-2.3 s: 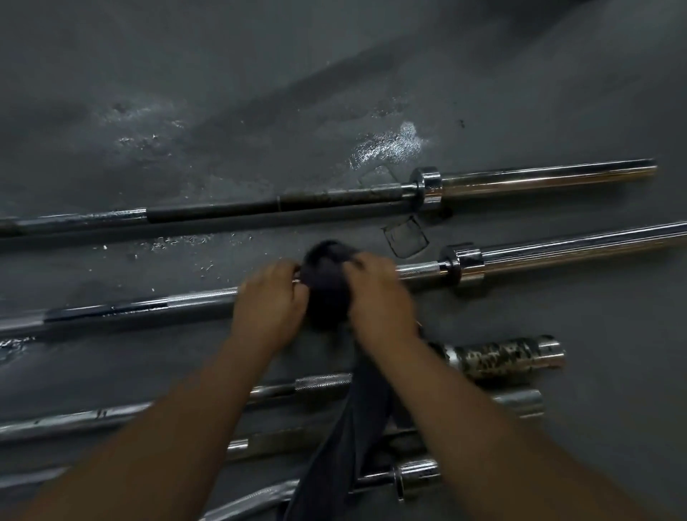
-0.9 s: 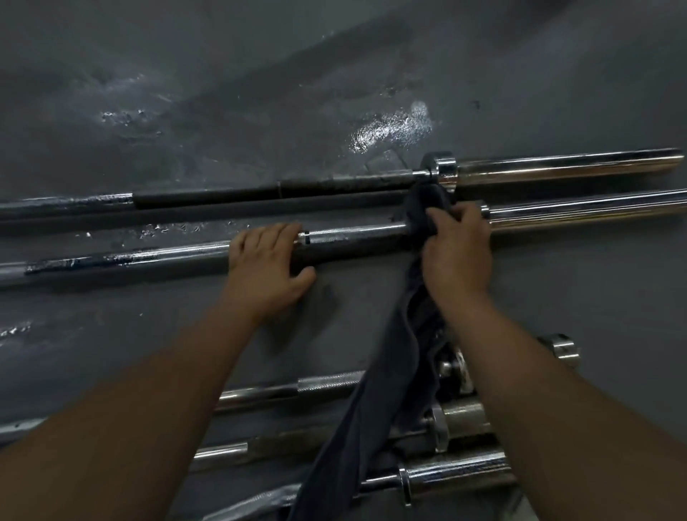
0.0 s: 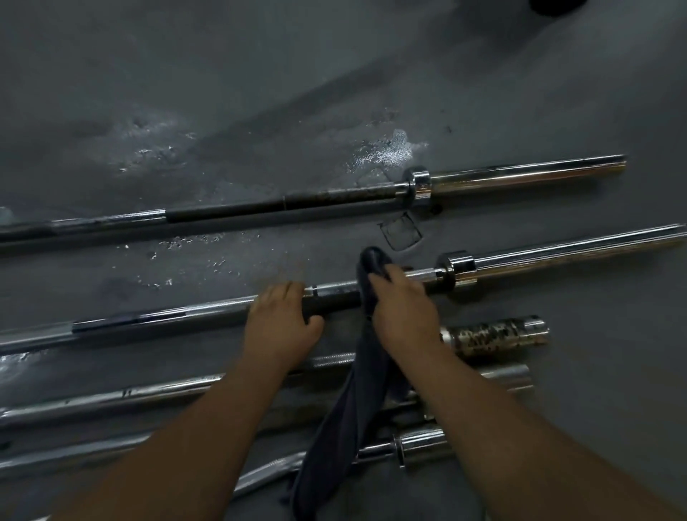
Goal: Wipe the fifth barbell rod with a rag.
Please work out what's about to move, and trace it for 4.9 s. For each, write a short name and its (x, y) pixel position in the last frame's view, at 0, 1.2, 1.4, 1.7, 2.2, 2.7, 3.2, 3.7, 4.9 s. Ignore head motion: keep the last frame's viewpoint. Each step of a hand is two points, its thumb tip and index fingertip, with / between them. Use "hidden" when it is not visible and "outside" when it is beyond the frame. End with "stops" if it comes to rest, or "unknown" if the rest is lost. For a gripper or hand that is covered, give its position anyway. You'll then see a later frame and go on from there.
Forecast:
dark blue rag: (360, 387) (370, 356) (368, 364) (371, 368) (290, 403) outside outside (260, 477) (252, 399)
long chrome barbell rod: (34, 335) (45, 286) (45, 303) (36, 323) (15, 326) (15, 326) (15, 326) (15, 326) (87, 303)
left hand: (314, 317)/(301, 291) (309, 264)/(298, 243) (311, 270)/(301, 252) (311, 318)/(302, 268) (257, 393)/(240, 325) outside outside (87, 432)/(95, 352) (140, 317)/(142, 281)
right hand: (386, 302)/(375, 272) (368, 256)/(360, 227) (380, 265)/(372, 235) (411, 285)/(411, 257) (298, 386)/(296, 343) outside outside (258, 381)/(251, 331) (225, 305)/(212, 271)

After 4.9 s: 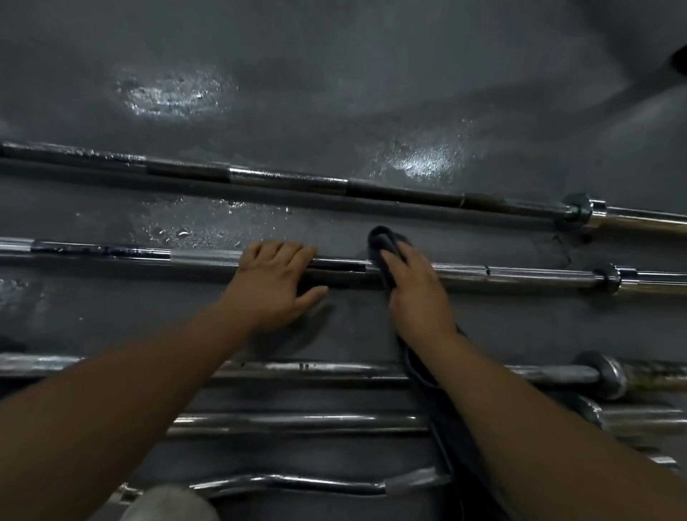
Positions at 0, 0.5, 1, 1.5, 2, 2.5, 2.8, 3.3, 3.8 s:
dark blue rag: (432, 395) (440, 368) (455, 378) (452, 403) (453, 429) (459, 420) (452, 428) (455, 401) (447, 384)
long chrome barbell rod: (215, 258) (220, 225) (215, 247) (212, 268) (207, 295) (200, 320) (208, 312) (214, 273) (220, 246)
left hand: (323, 288)/(311, 249) (315, 253)/(297, 222) (306, 274)/(295, 247) (303, 315)/(299, 274) (317, 352)/(313, 299) (298, 348)/(290, 316) (304, 338)/(294, 301) (292, 312)/(300, 263) (285, 273)/(262, 239)
right hand: (400, 292)/(387, 255) (421, 255)/(411, 227) (476, 276)/(471, 248) (439, 304)/(434, 270) (423, 331)/(407, 290) (479, 340)/(466, 307) (435, 334)/(417, 302) (464, 309)/(466, 271) (443, 278)/(440, 243)

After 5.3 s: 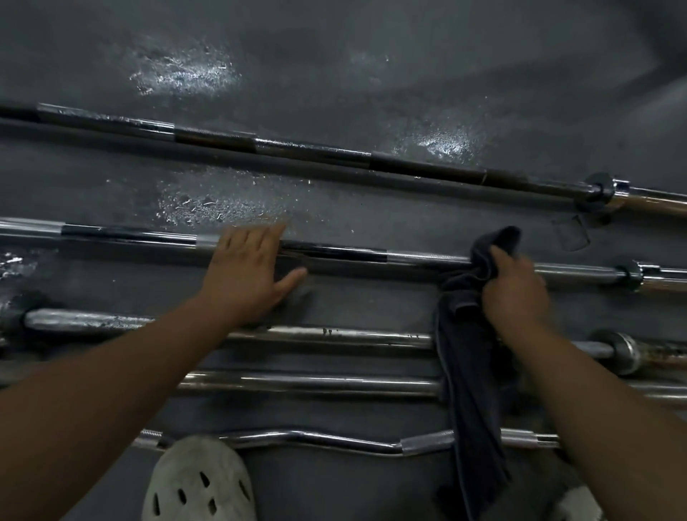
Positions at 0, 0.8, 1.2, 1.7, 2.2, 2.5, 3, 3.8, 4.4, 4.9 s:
dark blue rag: (472, 371) (469, 346) (467, 348) (460, 383) (465, 364) (464, 388) (469, 383) (455, 351) (457, 361) (459, 377)
long chrome barbell rod: (238, 244) (243, 196) (245, 198) (244, 213) (236, 235) (237, 247) (234, 290) (239, 206) (240, 214) (234, 262)
left hand: (303, 269)/(281, 222) (295, 235)/(276, 197) (286, 238)/(273, 198) (286, 252)/(276, 217) (270, 276)/(273, 230) (279, 282)/(276, 249) (278, 318)/(276, 276) (267, 242)/(251, 199) (259, 239)/(251, 212) (271, 285)/(252, 262)
right hand: (497, 280)/(494, 246) (482, 243)/(480, 209) (479, 255)/(480, 220) (417, 267)/(406, 227) (467, 271)/(461, 233) (424, 289)/(415, 243) (504, 316)/(492, 281) (465, 246)/(456, 209) (456, 263)/(454, 222) (481, 294)/(472, 260)

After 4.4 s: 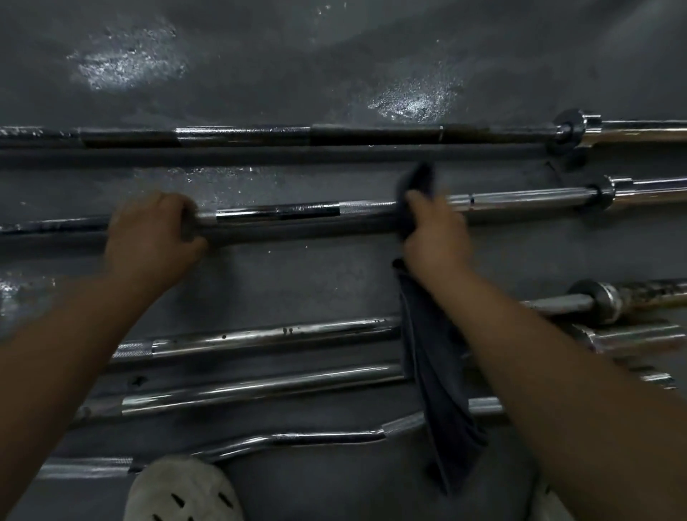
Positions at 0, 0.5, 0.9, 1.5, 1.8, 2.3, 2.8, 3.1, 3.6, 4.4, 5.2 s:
dark blue rag: (432, 338) (436, 354) (437, 356) (434, 354) (434, 347) (430, 325) (426, 342) (429, 405) outside (326, 392) (289, 327)
long chrome barbell rod: (170, 220) (171, 275) (170, 300) (173, 273) (173, 251) (174, 204) (174, 236) (164, 245) outside (169, 234) (174, 193)
left hand: (200, 243)/(188, 214) (218, 292)/(196, 270) (214, 292)/(210, 292) (230, 286)/(209, 258) (228, 258)/(215, 237) (222, 237)/(210, 194) (222, 279)/(209, 211) (217, 314)/(197, 233) outside (198, 286)/(193, 215) (213, 221)/(204, 193)
right hand: (419, 236)/(413, 191) (449, 264)/(437, 229) (459, 282)/(443, 253) (446, 275)/(449, 247) (467, 253)/(460, 213) (427, 220)/(423, 181) (413, 248)/(393, 212) (422, 321)/(409, 265) outside (356, 273)/(347, 217) (260, 224)/(244, 178)

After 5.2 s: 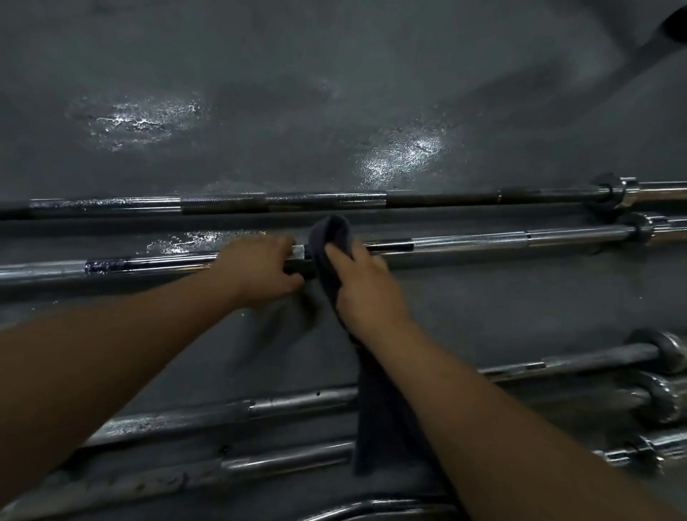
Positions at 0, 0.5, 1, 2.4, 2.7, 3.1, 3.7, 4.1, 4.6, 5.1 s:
dark blue rag: (381, 387) (397, 395) (401, 411) (368, 395) (391, 400) (385, 410) (396, 413) (395, 398) (417, 375) (376, 414)
long chrome barbell rod: (263, 255) (262, 304) (270, 358) (263, 250) (261, 290) (264, 330) (265, 328) (262, 278) (261, 245) (266, 302)
left hand: (299, 281)/(287, 253) (297, 338)/(280, 299) (301, 424)/(280, 359) (292, 282)/(279, 247) (298, 288)/(285, 275) (287, 361)/(287, 328) (293, 369)/(287, 304) (294, 307)/(279, 258) (287, 279)/(283, 228) (301, 321)/(289, 287)
right hand: (345, 284)/(330, 240) (414, 317)/(399, 275) (430, 360)/(416, 324) (319, 285)/(307, 250) (401, 315)/(395, 272) (394, 348)/(380, 312) (402, 334)/(387, 293) (386, 292)/(372, 251) (419, 269)/(412, 231) (361, 319)/(347, 281)

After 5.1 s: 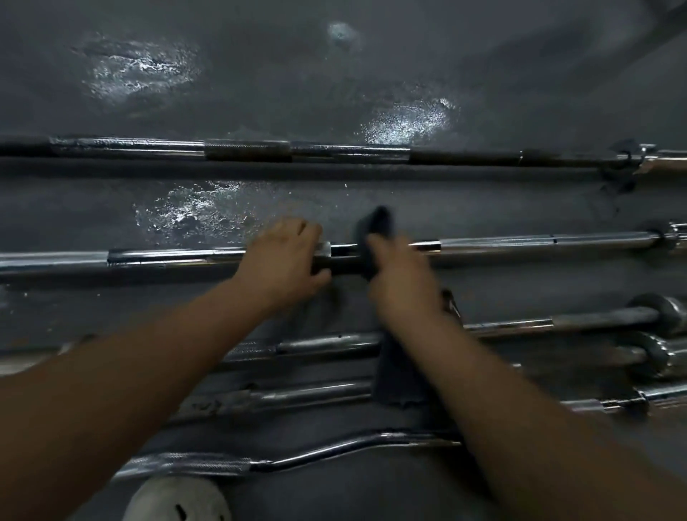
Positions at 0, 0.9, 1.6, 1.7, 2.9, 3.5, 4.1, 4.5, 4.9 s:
dark blue rag: (395, 360) (427, 335) (415, 332) (406, 337) (390, 385) (429, 346) (392, 352) (393, 374) (369, 362)
long chrome barbell rod: (290, 252) (291, 283) (285, 199) (285, 196) (294, 307) (287, 238) (293, 208) (287, 255) (292, 299)
left hand: (325, 272)/(313, 240) (336, 326)/(319, 265) (318, 251)/(293, 192) (322, 241)/(295, 185) (352, 388)/(310, 316) (320, 277)/(298, 223) (320, 242)/(292, 207) (329, 280)/(301, 251) (332, 360)/(305, 283)
right hand: (384, 272)/(370, 236) (341, 299)/(329, 261) (412, 222)/(407, 187) (373, 225)/(358, 189) (383, 316)/(360, 284) (446, 261)/(441, 232) (348, 245)/(334, 210) (365, 289)/(349, 253) (375, 353)/(357, 317)

